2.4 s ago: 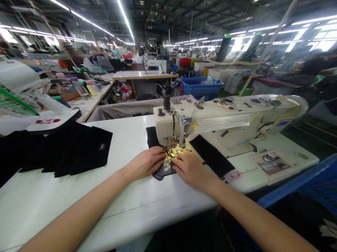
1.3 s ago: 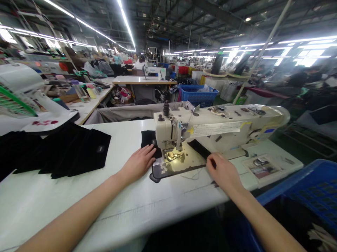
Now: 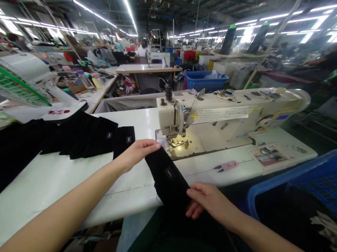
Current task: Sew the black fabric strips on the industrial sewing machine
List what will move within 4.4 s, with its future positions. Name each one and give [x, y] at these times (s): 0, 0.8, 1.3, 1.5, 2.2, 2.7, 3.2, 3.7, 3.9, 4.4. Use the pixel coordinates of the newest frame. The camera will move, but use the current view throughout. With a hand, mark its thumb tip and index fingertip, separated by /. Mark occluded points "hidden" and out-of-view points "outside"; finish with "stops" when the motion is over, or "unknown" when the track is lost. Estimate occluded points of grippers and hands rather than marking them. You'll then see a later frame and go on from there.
black fabric strip with label: [167, 178] [164, 180] [167, 179] [165, 178] [165, 175] [165, 174] [165, 173] [164, 162] [164, 161] [163, 153]
left hand: [162, 146]/[161, 151] [170, 150]/[170, 152] [170, 148]/[170, 148] [168, 149]/[170, 149] [168, 155]/[172, 150] [168, 153]/[172, 149] [167, 152]/[172, 148] [169, 199]/[179, 189] [170, 196]/[179, 188] [169, 183]/[177, 176]
right hand: [184, 189]/[186, 198] [173, 177]/[173, 179] [208, 226]/[214, 231] [187, 196]/[179, 191] [182, 189]/[175, 185] [182, 187]/[175, 184] [180, 188]/[175, 183] [182, 193]/[176, 187] [181, 190]/[175, 186] [178, 177]/[173, 175]

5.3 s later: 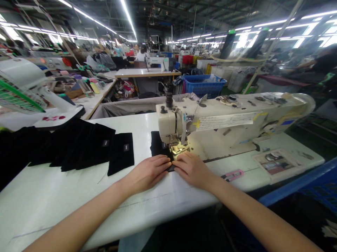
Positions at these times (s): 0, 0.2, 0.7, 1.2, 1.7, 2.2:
black fabric strip with label: [160, 147] [159, 144] [156, 137] stops
left hand: [167, 172]/[173, 166] [166, 167]/[172, 162] [165, 158]/[170, 155] [166, 157]/[171, 153] [165, 157]/[170, 153] [163, 156]/[166, 155]

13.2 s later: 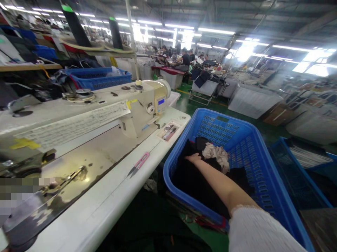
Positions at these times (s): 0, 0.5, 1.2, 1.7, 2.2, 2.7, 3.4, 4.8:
stack of black fabric strips: [192, 168] [203, 162] [145, 185] [118, 163] [112, 159] [142, 180] [111, 172] [103, 162]
right hand: [188, 155]/[191, 154] [207, 155]/[207, 155] [158, 180]/[145, 173] [145, 140]/[136, 149] [139, 150]/[136, 149] [134, 156]/[134, 152] [141, 166]/[140, 169] [94, 210]/[97, 214]

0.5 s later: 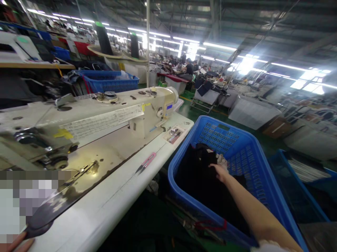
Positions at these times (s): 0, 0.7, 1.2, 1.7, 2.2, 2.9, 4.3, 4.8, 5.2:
stack of black fabric strips: [204, 167] [155, 180] [131, 158] [128, 154] [153, 175] [122, 167] [118, 156] stops
black fabric strip with label: hidden hidden hidden hidden hidden hidden [134, 201] [72, 241] outside
right hand: [208, 160]/[208, 161] [168, 176]/[155, 169] [157, 140]/[146, 147] [152, 148]/[147, 147] [148, 152]/[146, 149] [148, 164]/[147, 167] [125, 190]/[123, 196] [114, 194]/[116, 189] [92, 216]/[103, 215]

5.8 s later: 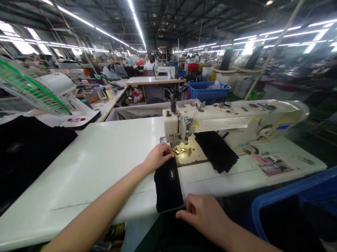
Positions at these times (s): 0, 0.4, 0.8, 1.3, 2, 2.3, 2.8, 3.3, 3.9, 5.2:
black fabric strip with label: [168, 183] [169, 183] [168, 178] [169, 179] [169, 178] [168, 177] [168, 168] [168, 165] [167, 155] [161, 137]
left hand: [174, 155]/[174, 154] [173, 163]/[178, 158] [172, 158]/[176, 155] [172, 157]/[175, 153] [172, 157]/[175, 154] [171, 156]/[175, 153] [172, 203]/[181, 195] [172, 199]/[180, 191] [173, 185]/[178, 176] [171, 156]/[174, 153]
right hand: [178, 209]/[186, 212] [187, 199]/[179, 197] [185, 192]/[178, 188] [185, 192]/[178, 189] [185, 191]/[178, 188] [184, 191]/[178, 187] [187, 200]/[179, 193] [184, 194]/[178, 189] [180, 179]/[176, 175] [179, 163]/[178, 161]

